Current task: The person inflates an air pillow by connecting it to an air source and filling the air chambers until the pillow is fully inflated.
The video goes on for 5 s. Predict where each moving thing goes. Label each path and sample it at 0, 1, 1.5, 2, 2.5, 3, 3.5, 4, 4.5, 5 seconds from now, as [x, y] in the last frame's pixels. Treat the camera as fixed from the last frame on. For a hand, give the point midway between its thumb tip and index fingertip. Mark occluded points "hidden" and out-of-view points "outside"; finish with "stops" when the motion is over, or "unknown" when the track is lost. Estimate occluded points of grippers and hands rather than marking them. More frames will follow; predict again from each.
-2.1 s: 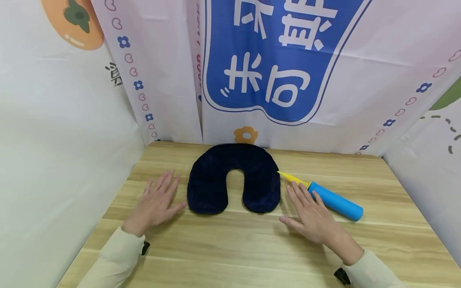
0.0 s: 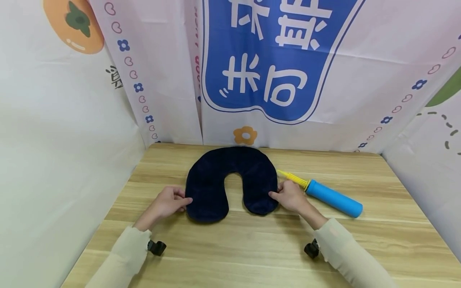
navy U-shaped inflatable neck pillow: [233, 161] [232, 167] [234, 167] [239, 170] [240, 170] [248, 172] [251, 179] [251, 181] [252, 194] [250, 199]
left hand: [184, 199] [175, 205] [174, 202] [173, 185] [171, 197] [174, 183] [184, 201] [189, 210] [178, 199] [175, 205]
right hand: [269, 195] [269, 204] [269, 198] [259, 216] [271, 199] [263, 213] [270, 197] [268, 197] [263, 219] [263, 192]

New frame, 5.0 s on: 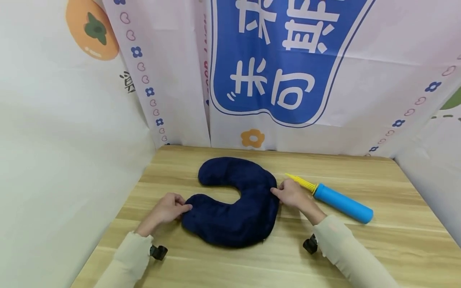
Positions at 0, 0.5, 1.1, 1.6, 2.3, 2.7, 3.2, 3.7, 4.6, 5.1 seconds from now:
navy U-shaped inflatable neck pillow: [256, 201] [256, 210] [255, 212] [252, 204] [251, 204] [251, 205] [251, 203] [251, 199] stops
left hand: [183, 206] [187, 186] [188, 194] [185, 182] [228, 230] [233, 234] [234, 224] [233, 219] [235, 217] [231, 215]
right hand: [270, 194] [274, 212] [276, 204] [275, 198] [249, 236] [242, 245] [238, 236] [233, 224] [240, 223] [245, 224]

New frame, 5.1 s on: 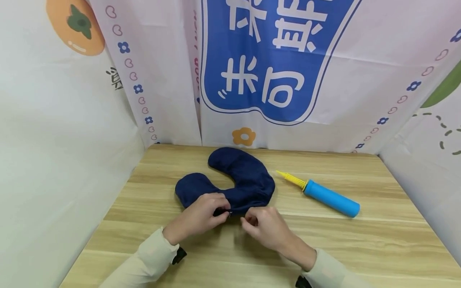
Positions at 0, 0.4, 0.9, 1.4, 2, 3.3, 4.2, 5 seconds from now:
navy U-shaped inflatable neck pillow: [243, 196] [243, 197] [244, 197] [242, 197] [240, 195] [224, 203] [224, 204] [225, 209]
left hand: [223, 214] [228, 216] [228, 215] [225, 215] [235, 215] [237, 212] [238, 212] [215, 228]
right hand: [237, 222] [226, 219] [232, 219] [242, 219] [244, 216] [249, 211] [261, 198] [250, 206]

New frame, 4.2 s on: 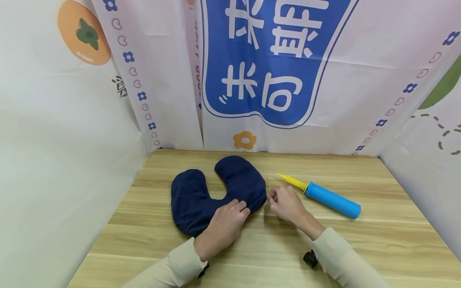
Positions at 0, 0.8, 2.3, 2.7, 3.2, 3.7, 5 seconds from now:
left hand: [240, 213] [217, 229] [200, 210] [225, 211] [229, 204] [229, 207] [232, 209]
right hand: [263, 200] [251, 208] [240, 194] [236, 191] [235, 196] [231, 211] [228, 208]

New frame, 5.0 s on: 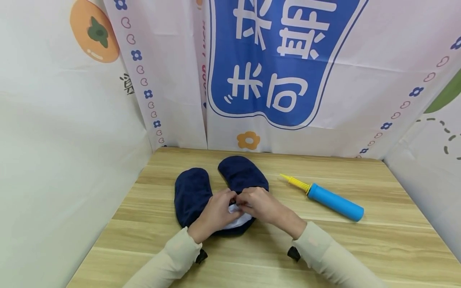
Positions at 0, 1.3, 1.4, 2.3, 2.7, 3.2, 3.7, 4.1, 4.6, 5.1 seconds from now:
navy U-shaped inflatable neck pillow: [227, 211] [230, 210] [229, 209] [230, 210] [230, 210] [231, 208] [232, 201] [229, 196] stops
blue hand pump with yellow nozzle: [328, 199] [328, 199] [328, 199] [328, 199] [325, 197] [321, 194] [315, 191] [304, 194] [295, 201] [291, 202]
left hand: [235, 207] [235, 204] [235, 203] [235, 203] [236, 203] [238, 202] [238, 191] [236, 184] stops
right hand: [232, 206] [287, 197] [294, 197] [326, 202] [325, 200] [320, 198] [315, 196] [306, 199] [297, 208] [293, 209]

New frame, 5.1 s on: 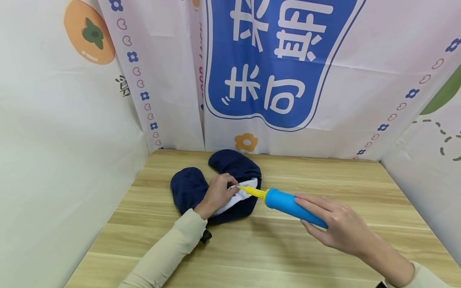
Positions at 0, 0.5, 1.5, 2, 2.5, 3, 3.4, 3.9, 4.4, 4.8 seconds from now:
blue hand pump with yellow nozzle: [290, 205] [290, 207] [286, 209] [281, 209] [273, 215] [278, 213] [274, 214] [271, 217] [278, 214] [281, 215]
left hand: [233, 187] [233, 188] [231, 187] [229, 186] [229, 189] [228, 190] [227, 191] [229, 193] [230, 193] [241, 208]
right hand: [291, 212] [291, 212] [289, 214] [282, 215] [273, 221] [277, 219] [275, 220] [270, 222] [276, 218] [283, 219]

